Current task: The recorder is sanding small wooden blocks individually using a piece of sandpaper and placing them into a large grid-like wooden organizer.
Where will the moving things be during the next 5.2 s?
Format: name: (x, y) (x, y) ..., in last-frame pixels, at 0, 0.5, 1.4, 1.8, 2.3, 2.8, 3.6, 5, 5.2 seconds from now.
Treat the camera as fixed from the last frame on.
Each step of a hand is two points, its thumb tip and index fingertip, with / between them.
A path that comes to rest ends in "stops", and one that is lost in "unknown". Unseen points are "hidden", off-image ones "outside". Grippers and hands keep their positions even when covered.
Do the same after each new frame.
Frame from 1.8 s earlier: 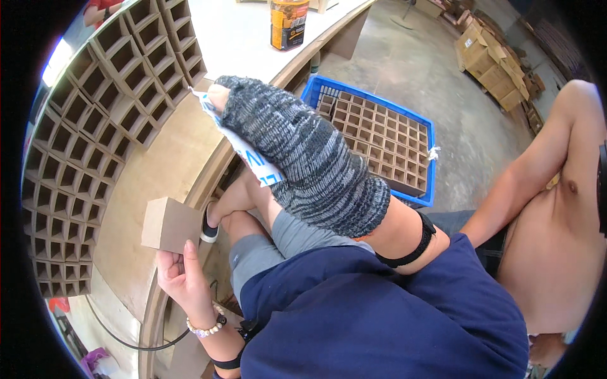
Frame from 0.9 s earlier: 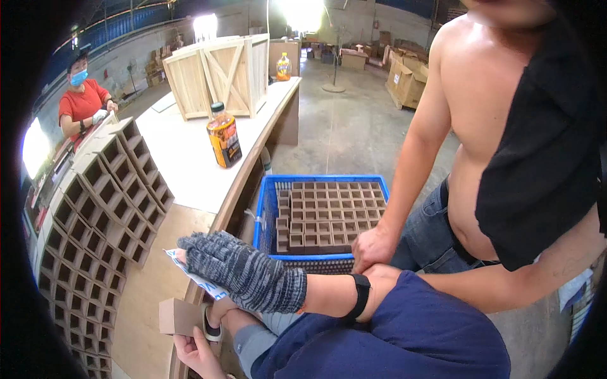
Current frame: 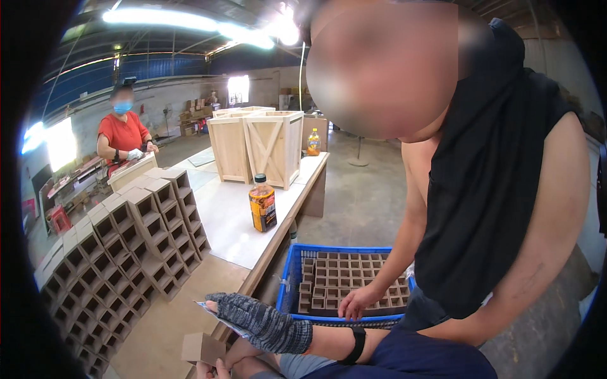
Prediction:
small hollow wooden block: (203, 349) (205, 350) (202, 352) (203, 350) (199, 349) (184, 343) (190, 345) (185, 350) (182, 346)
sandpaper sheet: (223, 320) (228, 319) (223, 321) (229, 322) (227, 333) (247, 278) (208, 325) (192, 343) (197, 340)
left hand: (221, 362)/(215, 357) (220, 361)/(217, 358) (220, 362)/(216, 358) (219, 361)/(216, 361) (215, 360)/(207, 352) (202, 353)/(199, 352) (206, 356)/(192, 346) (200, 355)/(193, 347) (200, 353)/(195, 346)
right hand: (231, 327)/(211, 306) (415, 19)/(399, 18) (253, 287)/(227, 269) (240, 322)/(220, 302) (234, 345)/(214, 317) (256, 293)/(241, 271) (204, 324)/(196, 316) (192, 346)/(178, 336) (191, 342)/(182, 333)

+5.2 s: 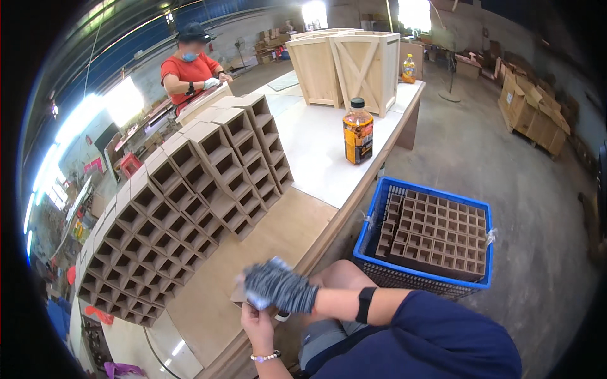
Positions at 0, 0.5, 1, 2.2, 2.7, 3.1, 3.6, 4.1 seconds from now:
small hollow wooden block: (244, 295) (247, 288) (246, 285) (242, 286) (242, 286) (244, 285) (234, 304) (243, 306)
sandpaper sheet: (262, 289) (281, 228) (285, 226) (258, 266) (259, 262) (263, 263) (251, 305) (257, 279)
left hand: (263, 303)/(259, 295) (261, 294)/(258, 298) (263, 291)/(259, 290) (258, 288)/(250, 284) (258, 283)/(251, 282) (258, 285)/(244, 273) (254, 302)/(251, 301) (255, 315)/(253, 325)
right hand: (254, 292)/(246, 280) (298, 243)/(290, 233) (290, 224)/(285, 223) (253, 266)/(244, 260) (254, 258)/(244, 252) (264, 265)/(250, 255) (253, 302)/(234, 297) (254, 286)/(245, 274)

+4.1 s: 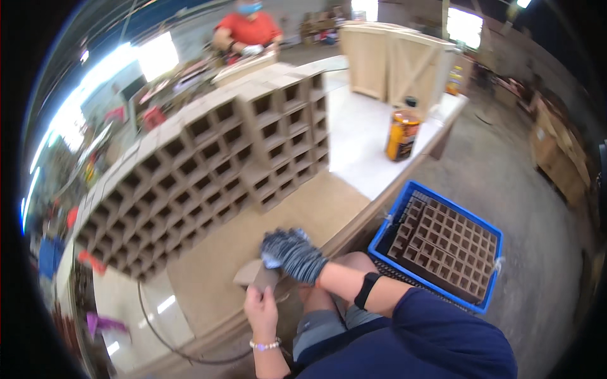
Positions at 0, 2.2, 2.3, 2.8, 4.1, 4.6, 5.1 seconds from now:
small hollow wooden block: (258, 277) (256, 267) (269, 266) (259, 274) (284, 303) (275, 302) (280, 313)
sandpaper sheet: (278, 252) (274, 268) (297, 233) (276, 275) (293, 262) (294, 304) (301, 300)
left hand: (269, 289)/(264, 298) (277, 281)/(273, 274) (282, 279)/(279, 278) (284, 285)/(279, 286) (260, 297)/(270, 291) (260, 301)/(273, 294) (273, 315)/(275, 300)
right hand: (273, 258)/(267, 245) (268, 273)/(256, 260) (287, 240)/(281, 231) (282, 262)/(268, 251) (297, 275)/(277, 259) (308, 310)/(279, 306) (312, 302)/(286, 295)

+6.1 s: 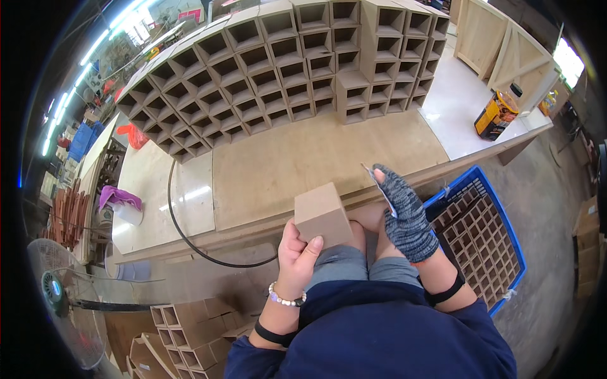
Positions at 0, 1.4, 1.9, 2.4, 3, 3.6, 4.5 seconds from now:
small hollow wooden block: (322, 216) (321, 232) (338, 227) (339, 208) (331, 214) (325, 222) (357, 225)
sandpaper sheet: (381, 190) (356, 224) (387, 184) (393, 173) (389, 185) (354, 210) (384, 164)
left hand: (320, 239)/(312, 212) (311, 225)/(324, 215) (334, 221)/(344, 212) (354, 223)/(344, 219) (321, 238)/(318, 210) (324, 246)/(320, 217) (343, 217)/(363, 198)
right hand: (390, 202)/(377, 173) (361, 234)/(347, 220) (390, 188)/(379, 175) (391, 177)/(384, 165) (400, 209)/(385, 174) (357, 214)/(350, 190) (382, 185)/(378, 172)

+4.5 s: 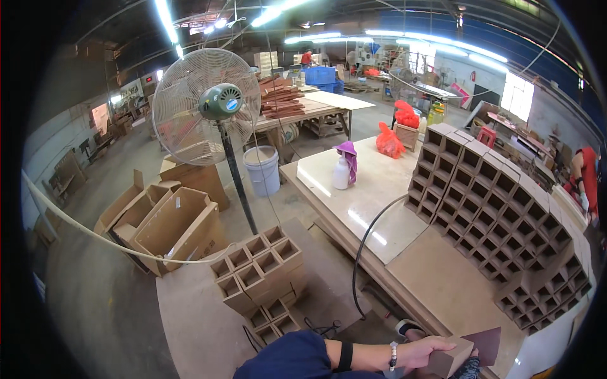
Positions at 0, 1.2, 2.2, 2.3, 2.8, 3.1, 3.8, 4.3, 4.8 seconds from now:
small hollow wooden block: (451, 356) (442, 334) (450, 334) (449, 335) (448, 334) (449, 330) (448, 330) (445, 326) (435, 335)
sandpaper sheet: (484, 346) (454, 350) (476, 346) (478, 348) (474, 342) (469, 343) (462, 343) (453, 345) (479, 351)
left hand: (455, 345)/(468, 348) (442, 333)/(453, 330) (443, 341)/(453, 329) (444, 342)/(454, 330) (437, 346)/(447, 337) (441, 346)/(444, 340) (436, 349)/(438, 342) (435, 349)/(441, 342) (429, 303)/(447, 316)
right hand: (469, 355)/(476, 346) (440, 360)/(447, 342) (472, 353)/(491, 333) (475, 354)/(492, 333) (467, 347)/(483, 330) (462, 347)/(476, 332) (459, 346)/(472, 331) (449, 349)/(466, 331) (471, 366)/(488, 344)

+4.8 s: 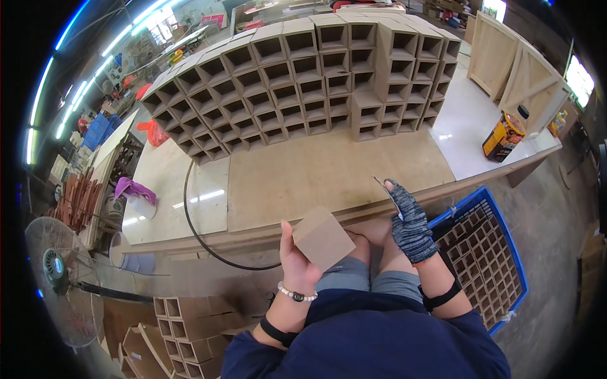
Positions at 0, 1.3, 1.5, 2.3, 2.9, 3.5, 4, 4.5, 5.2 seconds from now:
small hollow wooden block: (322, 239) (335, 239) (329, 241) (323, 259) (212, 328) (232, 363) hidden hidden hidden
sandpaper sheet: (389, 197) (390, 197) (362, 235) (387, 192) (375, 209) (374, 204) (370, 200) (419, 196) (441, 204)
left hand: (279, 225)/(311, 213) (318, 246)/(325, 222) (323, 253)/(326, 226) (321, 272)/(319, 259) (220, 333)/(217, 336) (238, 368)/(236, 370) (228, 347)/(214, 350) (339, 164)/(335, 151) (353, 103)/(356, 109)
right hand: (401, 212)/(389, 185) (391, 210)/(388, 183) (368, 233)/(358, 210) (402, 211)/(388, 188) (389, 217)/(368, 197) (393, 216)/(371, 196) (391, 215)/(372, 192) (420, 197)/(415, 197) (444, 209)/(439, 200)

